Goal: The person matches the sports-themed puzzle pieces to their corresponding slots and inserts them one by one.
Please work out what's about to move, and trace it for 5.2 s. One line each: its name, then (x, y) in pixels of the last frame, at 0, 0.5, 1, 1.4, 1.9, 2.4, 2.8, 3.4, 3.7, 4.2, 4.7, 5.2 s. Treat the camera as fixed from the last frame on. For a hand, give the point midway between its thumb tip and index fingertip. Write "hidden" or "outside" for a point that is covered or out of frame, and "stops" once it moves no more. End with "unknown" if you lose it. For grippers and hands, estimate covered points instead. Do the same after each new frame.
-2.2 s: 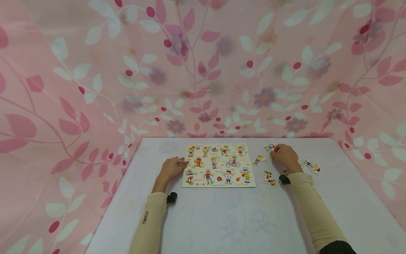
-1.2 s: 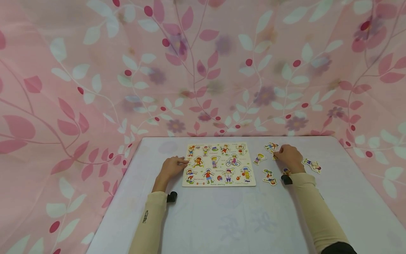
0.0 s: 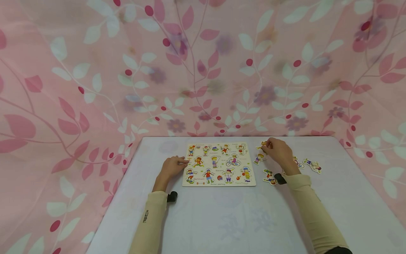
running child puzzle piece in orange and yellow: (263, 147) (254, 147) (246, 148) (241, 149) (234, 150) (224, 152) (217, 154) (209, 156) (204, 159) (200, 160) (198, 161) (197, 161)
right hand: (264, 149) (254, 149) (246, 151) (240, 152) (233, 154) (223, 156) (217, 157) (207, 159) (203, 160) (200, 161) stops

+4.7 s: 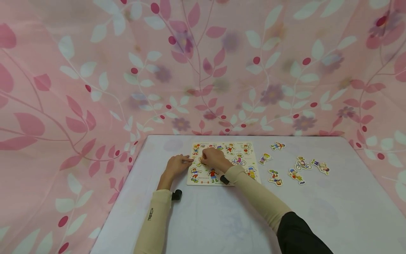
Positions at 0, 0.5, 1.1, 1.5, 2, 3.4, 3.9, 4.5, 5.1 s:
right hand: (202, 162) (202, 161) (202, 161) (203, 159) (203, 155) (218, 154) (224, 154) (233, 154) (243, 153)

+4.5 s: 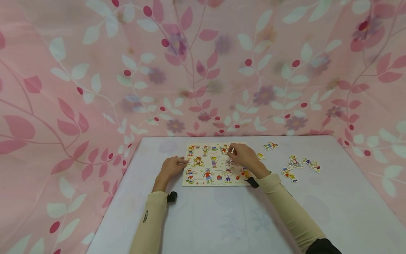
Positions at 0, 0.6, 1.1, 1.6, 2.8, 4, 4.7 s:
right hand: (227, 155) (237, 153) (243, 153) (248, 153) (257, 157) stops

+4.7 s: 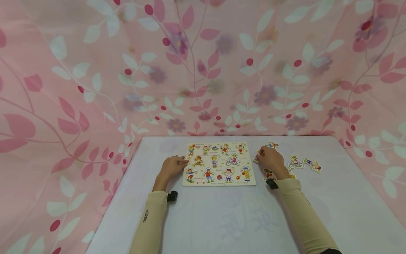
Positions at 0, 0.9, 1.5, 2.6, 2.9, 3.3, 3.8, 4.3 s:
blond child puzzle piece in purple: (258, 157) (251, 156) (243, 156) (231, 156) (227, 156) (223, 156) (218, 158) (215, 160)
right hand: (258, 157) (250, 158) (242, 158) (229, 158) (226, 158) (221, 159) (216, 159) (214, 161)

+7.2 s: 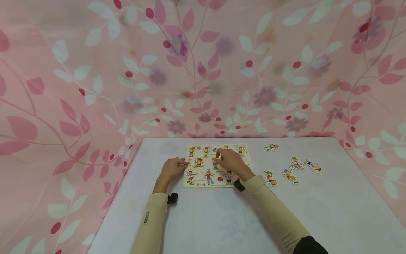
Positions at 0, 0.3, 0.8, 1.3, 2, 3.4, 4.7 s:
right hand: (214, 160) (215, 160) (219, 159) (223, 156) (229, 155) (249, 152) (270, 154)

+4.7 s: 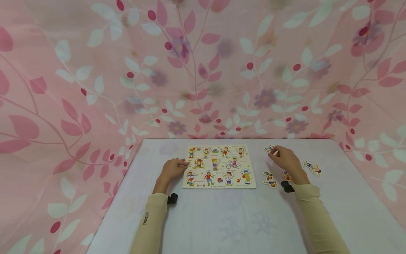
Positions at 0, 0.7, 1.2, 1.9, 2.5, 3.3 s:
right hand: (270, 155) (279, 157) (285, 159) (293, 161) (296, 166) (296, 168)

